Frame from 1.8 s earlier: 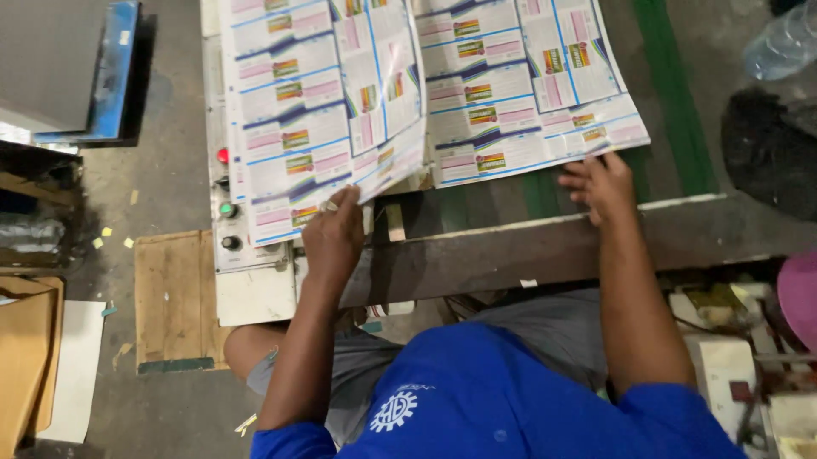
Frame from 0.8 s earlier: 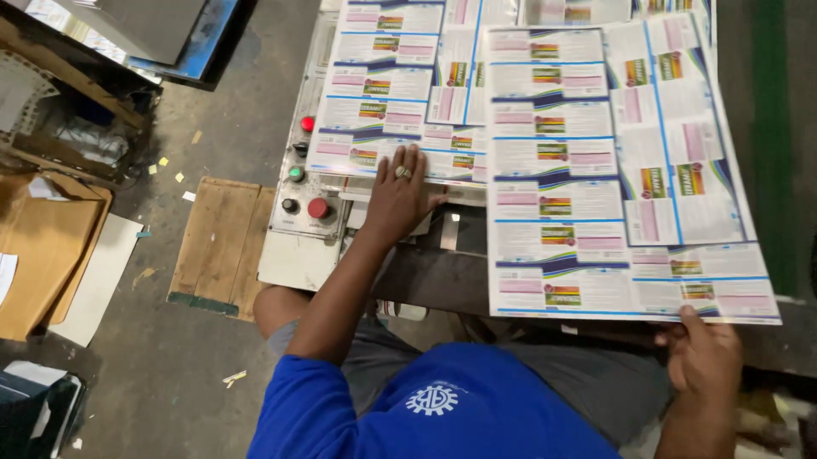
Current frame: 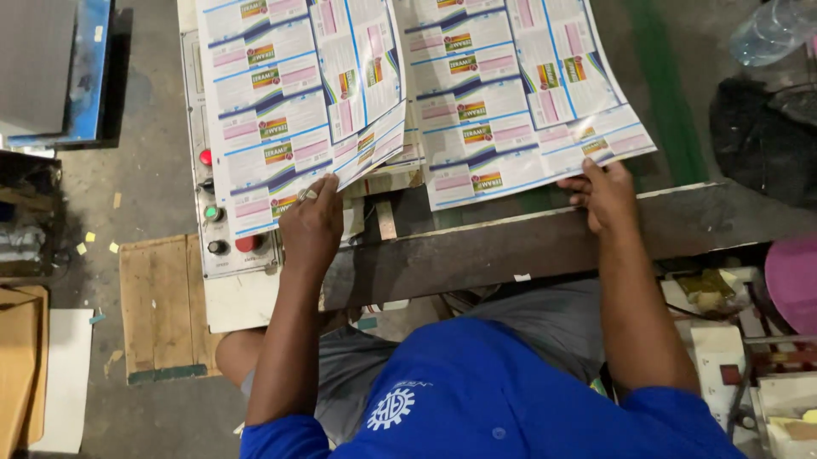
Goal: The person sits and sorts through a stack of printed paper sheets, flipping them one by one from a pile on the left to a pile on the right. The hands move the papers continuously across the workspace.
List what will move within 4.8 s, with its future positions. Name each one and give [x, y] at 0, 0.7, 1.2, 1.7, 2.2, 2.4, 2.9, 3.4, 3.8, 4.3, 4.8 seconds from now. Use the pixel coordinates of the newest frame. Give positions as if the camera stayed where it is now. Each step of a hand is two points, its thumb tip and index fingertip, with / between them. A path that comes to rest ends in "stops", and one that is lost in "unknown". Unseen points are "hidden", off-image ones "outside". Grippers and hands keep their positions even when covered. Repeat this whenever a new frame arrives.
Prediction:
printed label sheet: [511, 79] [534, 26] hidden hidden hidden hidden hidden hidden hidden hidden hidden
printed label sheet: [306, 89] [393, 125] [520, 131] [523, 129] [535, 37] [535, 37] [535, 37] hidden hidden hidden hidden
printed label sheet: hidden [244, 90] [244, 90] [302, 89] [311, 92] [340, 113] [436, 137] [532, 131] [523, 114] [528, 35] [528, 35]
printed label sheet: hidden hidden hidden hidden hidden hidden [279, 95] [279, 95] [294, 95] [304, 92] [412, 136]
left hand: [338, 194]/[333, 178] [463, 240]/[455, 212] [368, 194]/[334, 155] [328, 180]/[328, 167] [349, 206]/[346, 187] [403, 218]/[401, 202] [423, 210]/[421, 192] [348, 196]/[331, 166] [334, 189]/[333, 176] [361, 211]/[361, 188] [437, 219]/[428, 196]
right hand: [589, 164]/[586, 160] [499, 211]/[491, 211] [626, 227]/[618, 219] [608, 229]/[603, 222] [586, 159]/[597, 147] [548, 197]/[542, 181] [543, 212]/[537, 207] [628, 234]/[621, 227] [600, 209]/[593, 205] [568, 187]/[572, 169] [531, 209]/[524, 203]

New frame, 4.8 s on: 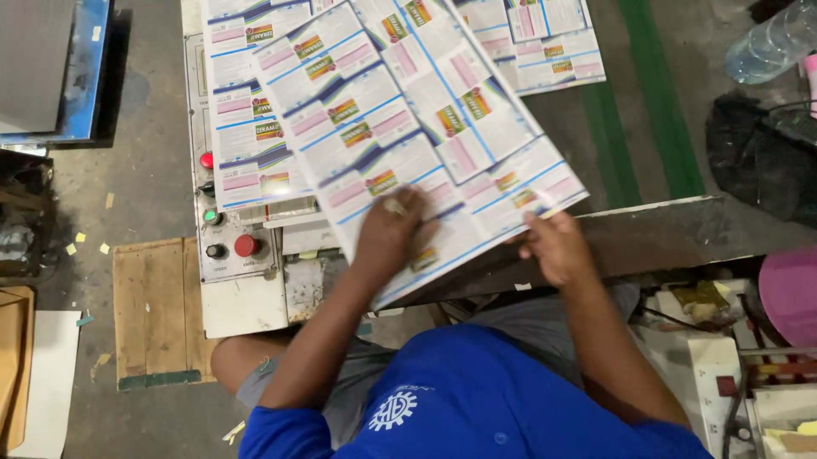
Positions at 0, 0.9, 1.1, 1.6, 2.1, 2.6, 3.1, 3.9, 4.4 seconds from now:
printed label sheet: [415, 143] [524, 129] [517, 103] [534, 52] [534, 52] hidden hidden hidden hidden
printed label sheet: [249, 108] [306, 100] [308, 101] [360, 129] [464, 143] [549, 146] [522, 101] [539, 47] hidden
printed label sheet: hidden hidden hidden hidden [262, 107] [305, 100] [311, 106] [406, 143] [536, 141]
left hand: [433, 225]/[425, 202] [326, 188]/[325, 178] [331, 193]/[331, 183] [429, 228]/[425, 215] [368, 191]/[363, 171] [337, 192]/[334, 176] [343, 196]/[342, 182] [424, 217]/[412, 185] [352, 197]/[335, 166]
right hand: [526, 216]/[520, 211] [605, 224]/[601, 217] [594, 182]/[590, 177] [494, 235]/[488, 217] [573, 223]/[568, 218] [626, 251]/[621, 243] [581, 191]/[578, 187] [527, 217]/[520, 211] [633, 245]/[626, 239]

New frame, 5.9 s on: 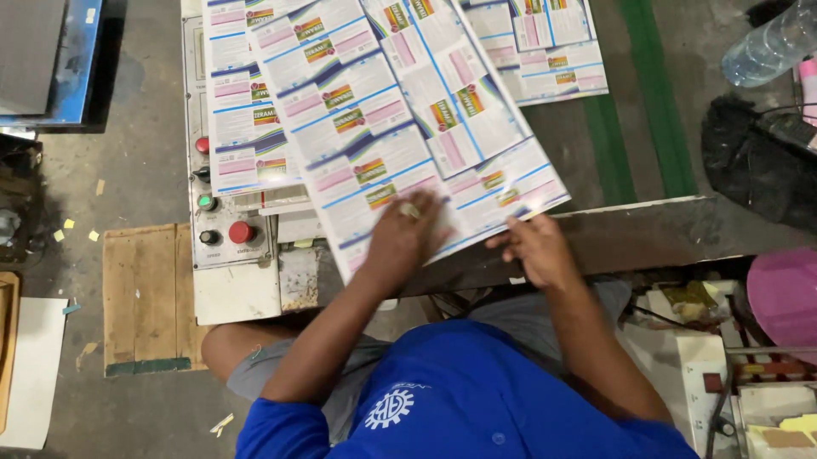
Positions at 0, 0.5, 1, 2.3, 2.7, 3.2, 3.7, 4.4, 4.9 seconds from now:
printed label sheet: [398, 125] [524, 131] [520, 123] [568, 23] hidden hidden hidden hidden hidden
printed label sheet: [243, 99] [243, 99] [303, 85] [467, 132] [549, 142] [521, 96] [546, 21] [546, 21] hidden
printed label sheet: hidden hidden hidden [290, 82] [290, 82] [317, 92] [347, 108] [503, 140] [530, 131]
printed label sheet: hidden hidden hidden hidden hidden hidden hidden [285, 83] [306, 85]
left hand: [447, 231]/[439, 198] [356, 186]/[329, 154] [328, 177]/[326, 164] [377, 183]/[359, 149] [338, 189]/[337, 167] [346, 195]/[344, 183] [414, 220]/[411, 199] [365, 197]/[325, 155] [326, 181]/[326, 172]
right hand: [509, 221]/[501, 216] [618, 237]/[613, 231] [594, 229]/[590, 224] [578, 227]/[574, 223] [638, 256]/[630, 252] [591, 193]/[586, 187] [506, 224]/[501, 205] [611, 232]/[610, 224] [608, 235]/[607, 226]

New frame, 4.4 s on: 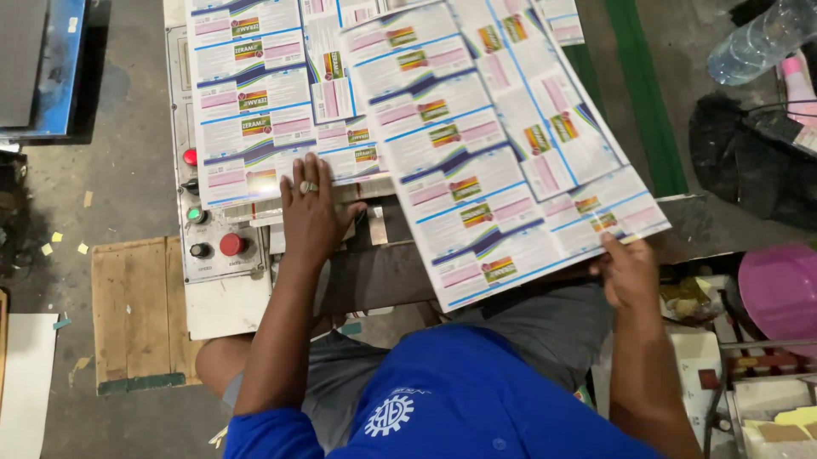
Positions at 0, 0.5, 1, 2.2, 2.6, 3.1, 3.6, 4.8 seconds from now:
printed label sheet: [498, 147] [524, 138] [508, 80] hidden hidden hidden hidden hidden
printed label sheet: [278, 89] [299, 91] [314, 102] [550, 148] [521, 133] [495, 50] [495, 50] hidden
printed label sheet: hidden hidden hidden [302, 89] [299, 97] [288, 88] [378, 160] [517, 100]
printed label sheet: hidden hidden hidden hidden hidden hidden [254, 50] [304, 101]
left hand: [360, 202]/[320, 160] [320, 188]/[320, 178] [354, 213]/[351, 195] [341, 191]/[334, 166] [337, 192]/[332, 183] [325, 193]/[326, 167] [433, 243]/[425, 214] [336, 202]/[336, 188]
right hand: [606, 236]/[605, 228] [603, 238]/[602, 229] [574, 215]/[580, 198] [622, 251]/[617, 246] [588, 232]/[582, 225] [544, 210]/[542, 193] [503, 226]/[497, 221] [587, 185]/[584, 179]

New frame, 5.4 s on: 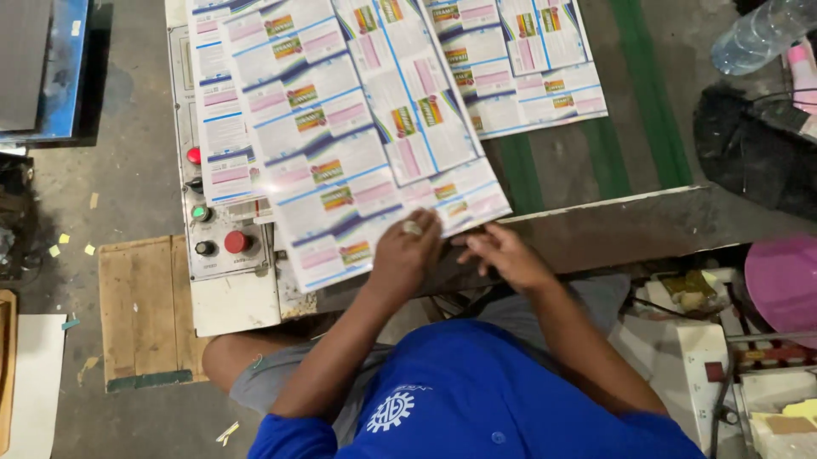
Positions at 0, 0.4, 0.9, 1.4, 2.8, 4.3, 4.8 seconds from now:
printed label sheet: [364, 130] [441, 139] [534, 142] [519, 100] hidden hidden hidden
printed label sheet: hidden [251, 97] [304, 87] [313, 98] [527, 133] [527, 41] hidden
printed label sheet: hidden hidden hidden hidden [302, 92] [383, 133] [495, 140]
left hand: [437, 240]/[436, 219] [355, 193]/[348, 171] [326, 187]/[322, 169] [341, 195]/[338, 186] [358, 197]/[333, 163] [456, 242]/[447, 208] [356, 193]/[309, 148]
right hand: [477, 239]/[468, 228] [564, 217]/[559, 209] [629, 245]/[622, 240] [590, 180]/[585, 175] [620, 235]/[614, 230] [510, 219]/[503, 205] [623, 226]/[619, 219]

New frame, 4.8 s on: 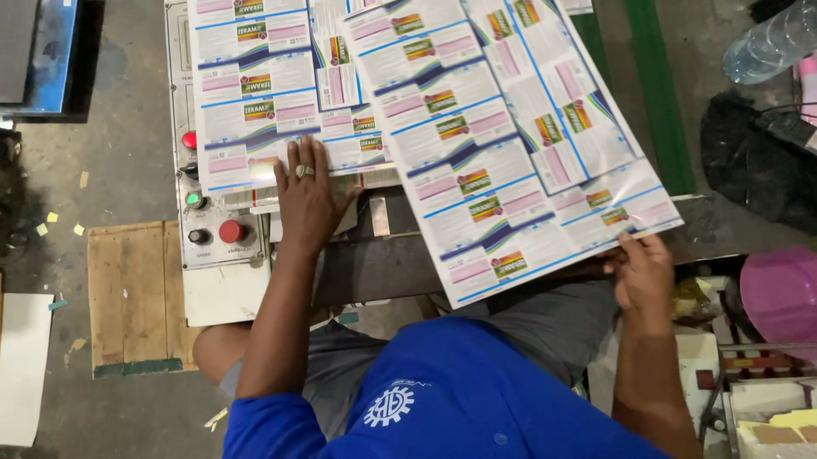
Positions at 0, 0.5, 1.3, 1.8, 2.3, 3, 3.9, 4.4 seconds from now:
printed label sheet: [504, 143] [545, 145] [526, 14] [526, 14] hidden hidden hidden hidden
printed label sheet: [281, 79] [317, 83] [297, 70] [413, 120] [542, 127] [517, 41] outside outside
printed label sheet: hidden hidden hidden [238, 83] [238, 83] [305, 68] [458, 123] [542, 137]
left hand: [358, 189]/[313, 141] [319, 177]/[318, 170] [322, 196]/[326, 175] [452, 241]/[447, 208] [337, 190]/[323, 162] [323, 189]/[328, 177] [370, 197]/[359, 170] [330, 196]/[330, 181]
right hand: [624, 234]/[620, 227] [644, 252]/[640, 244] [576, 143]/[584, 130] [503, 209]/[497, 203] [609, 232]/[607, 229] [569, 129]/[565, 125] [552, 221]/[549, 213] [604, 242]/[599, 236]

